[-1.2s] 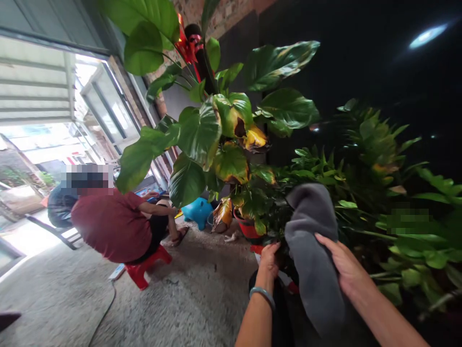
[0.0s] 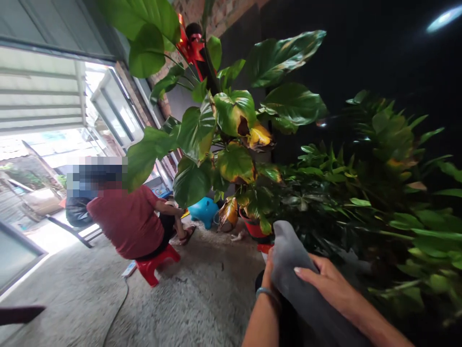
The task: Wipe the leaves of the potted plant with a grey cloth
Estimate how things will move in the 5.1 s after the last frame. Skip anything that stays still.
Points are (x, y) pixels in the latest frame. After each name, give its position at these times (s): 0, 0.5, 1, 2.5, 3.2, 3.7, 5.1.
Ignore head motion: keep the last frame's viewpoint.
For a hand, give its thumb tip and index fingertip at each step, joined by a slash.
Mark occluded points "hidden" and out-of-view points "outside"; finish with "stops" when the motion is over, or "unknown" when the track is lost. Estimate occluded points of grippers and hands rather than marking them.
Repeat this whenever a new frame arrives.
grey cloth: (302, 280) (299, 292) (323, 299) (321, 304) (311, 255) (301, 253) (293, 283)
right hand: (297, 264)/(291, 264) (306, 286)/(300, 282) (325, 282)/(326, 287) (349, 230)/(351, 224) (340, 244)/(347, 250) (336, 249)/(339, 251) (336, 249)/(336, 245)

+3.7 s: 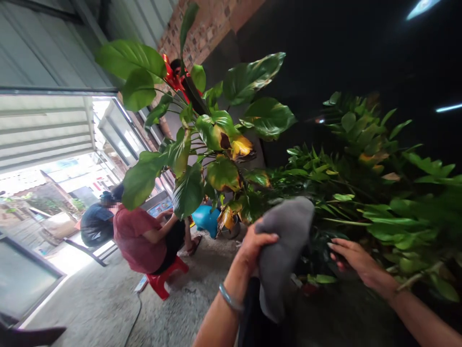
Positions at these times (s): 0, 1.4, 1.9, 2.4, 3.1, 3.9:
grey cloth: (283, 251) (284, 281) (290, 272) (289, 270) (294, 243) (296, 270)
left hand: (278, 239)/(277, 225) (277, 258)/(282, 255) (285, 259)/(288, 255) (285, 251)/(289, 253) (287, 239)/(291, 227) (299, 261)/(298, 249)

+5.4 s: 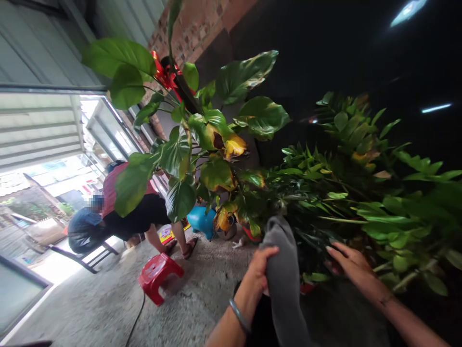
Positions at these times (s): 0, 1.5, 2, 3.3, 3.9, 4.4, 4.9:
grey cloth: (283, 275) (284, 254) (296, 247) (252, 238) (285, 291) (291, 291) (288, 287)
left hand: (277, 249)/(277, 250) (283, 237)/(281, 232) (298, 238)/(295, 227) (246, 226)/(246, 221) (283, 279)/(283, 267) (288, 288)/(286, 274) (283, 265)/(283, 254)
right hand: (325, 248)/(325, 249) (324, 248)/(323, 250) (325, 250)/(326, 252) (322, 251)/(327, 256) (320, 246)/(319, 250) (297, 229)/(305, 241) (315, 252)/(324, 270)

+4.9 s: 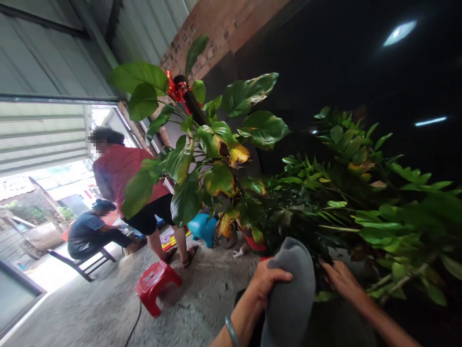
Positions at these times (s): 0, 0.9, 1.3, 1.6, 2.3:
grey cloth: (291, 291) (296, 262) (299, 248) (300, 262) (265, 250)

